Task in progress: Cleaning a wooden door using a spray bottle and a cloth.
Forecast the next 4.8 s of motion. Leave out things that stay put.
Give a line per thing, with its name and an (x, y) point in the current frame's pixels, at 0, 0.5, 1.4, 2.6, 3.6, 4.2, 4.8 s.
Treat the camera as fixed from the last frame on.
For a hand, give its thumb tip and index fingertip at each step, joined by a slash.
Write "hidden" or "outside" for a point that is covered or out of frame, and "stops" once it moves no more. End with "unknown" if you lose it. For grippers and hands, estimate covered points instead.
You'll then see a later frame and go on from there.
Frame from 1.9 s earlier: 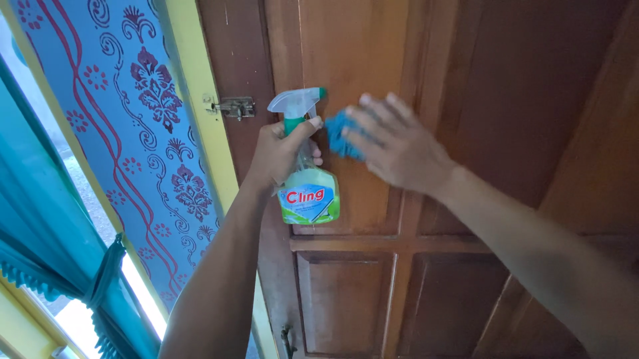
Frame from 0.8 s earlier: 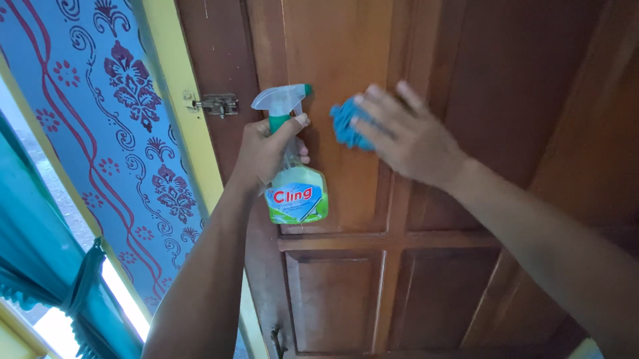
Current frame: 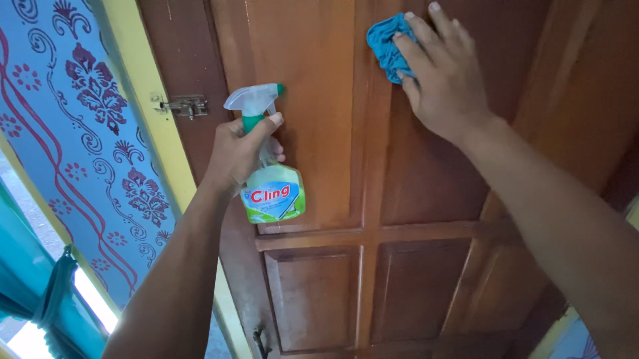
Cling spray bottle: (267, 161) (327, 140) (331, 150) (333, 145) (336, 172) stops
blue cleaning cloth: (394, 47) (381, 93) (441, 60) (430, 98) (432, 115) (433, 101) (453, 85)
left hand: (277, 118)/(280, 130) (343, 96)/(341, 108) (349, 106)/(346, 123) (356, 102)/(352, 117) (357, 141)/(353, 154) (356, 144)/(350, 160) (357, 144)/(350, 160)
right hand: (401, 76)/(401, 43) (390, 122)/(383, 86) (449, 93)/(445, 55) (437, 107)/(438, 88) (433, 124)/(431, 96) (433, 117)/(429, 80) (453, 113)/(451, 77)

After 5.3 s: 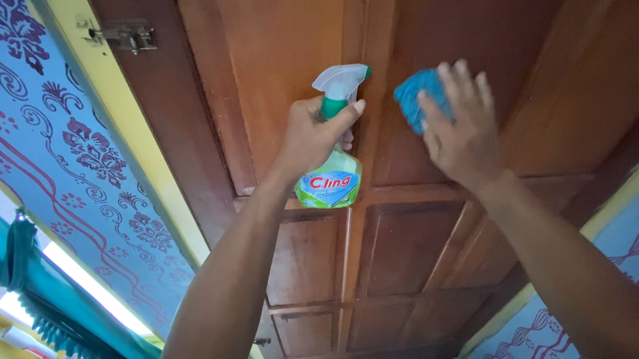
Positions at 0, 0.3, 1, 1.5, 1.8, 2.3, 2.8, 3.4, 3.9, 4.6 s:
blue cleaning cloth: (422, 99) (446, 61) (472, 64) (491, 46) (476, 87) (480, 87) (483, 92) (495, 78) (462, 78) (437, 97)
right hand: (427, 122)/(422, 96) (441, 87)/(444, 54) (466, 92)/(472, 58) (482, 77)/(491, 39) (469, 108)/(476, 78) (472, 111)/(484, 76) (471, 118)/(473, 85) (496, 97)/(507, 59) (466, 101)/(465, 70) (445, 126)/(437, 87)

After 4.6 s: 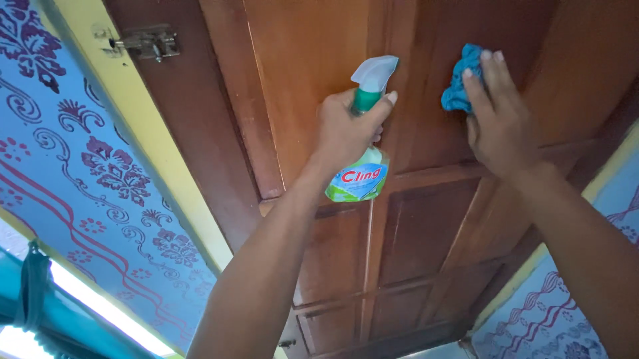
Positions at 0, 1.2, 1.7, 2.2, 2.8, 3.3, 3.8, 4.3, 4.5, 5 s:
Cling spray bottle: (363, 137) (361, 142) (362, 142) (362, 142) (357, 152) stops
blue cleaning cloth: (465, 82) (467, 106) (448, 90) (473, 47) (456, 98) (447, 112) (468, 69) (445, 133) (466, 100) (500, 52)
left hand: (394, 96)/(384, 113) (389, 100)/(379, 118) (391, 104)/(383, 117) (391, 106)/(381, 123) (385, 115)/(375, 132) stops
right hand: (473, 110)/(467, 71) (476, 123)/(472, 91) (457, 111)/(457, 76) (479, 64)/(487, 25) (462, 117)/(458, 88) (461, 119)/(459, 93) (473, 79)/(477, 49) (447, 154)/(443, 127) (472, 117)/(467, 91) (509, 59)/(522, 40)

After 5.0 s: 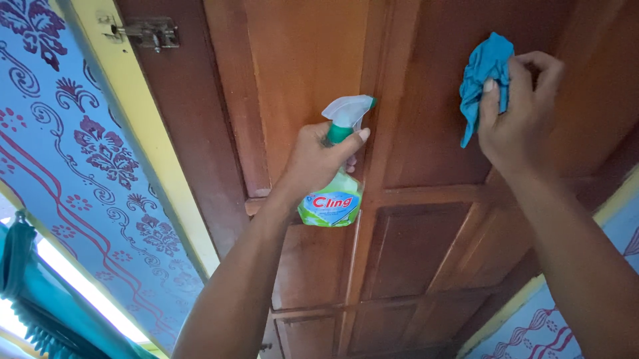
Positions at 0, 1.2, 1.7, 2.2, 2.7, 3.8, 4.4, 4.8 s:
blue cleaning cloth: (486, 78) (440, 119) (474, 72) (434, 133) (457, 85) (423, 113) (434, 118) (498, 65)
right hand: (494, 85)/(508, 68) (442, 146)/(443, 114) (482, 96)/(486, 59) (434, 154)/(435, 127) (454, 110)/(456, 70) (424, 137)/(409, 118) (435, 145)/(425, 123) (502, 103)/(496, 77)

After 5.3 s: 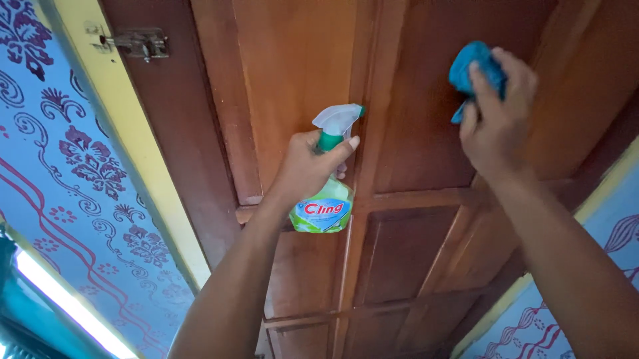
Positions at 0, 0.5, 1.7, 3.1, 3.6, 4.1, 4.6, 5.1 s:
blue cleaning cloth: (474, 72) (461, 90) (475, 99) (491, 108) (517, 70) (482, 135) (502, 77) (473, 135)
right hand: (476, 103)/(466, 75) (465, 118)/(460, 100) (473, 115)/(473, 104) (484, 124)/(490, 101) (513, 89)/(527, 66) (478, 151)/(486, 130) (492, 95)/(505, 74) (470, 147)/(474, 127)

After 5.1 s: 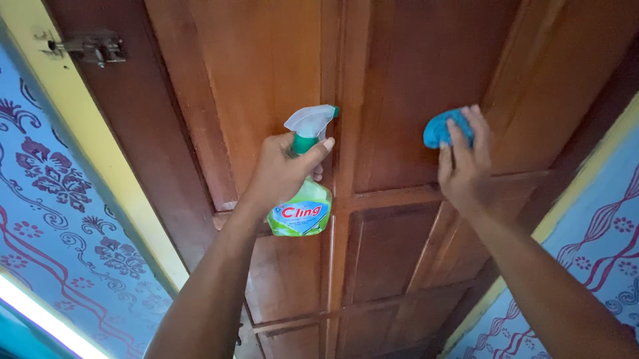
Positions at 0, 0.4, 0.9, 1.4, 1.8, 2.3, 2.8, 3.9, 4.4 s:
blue cleaning cloth: (448, 129) (473, 50) (430, 148) (438, 61) (394, 146) (407, 63) (392, 104) (437, 75) (450, 76)
right hand: (445, 141)/(449, 120) (465, 67)/(475, 45) (423, 162)/(425, 143) (435, 80)/(437, 54) (388, 161)/(384, 141) (402, 85)/(401, 55) (387, 126)/(381, 104) (429, 96)/(437, 68) (445, 96)/(451, 66)

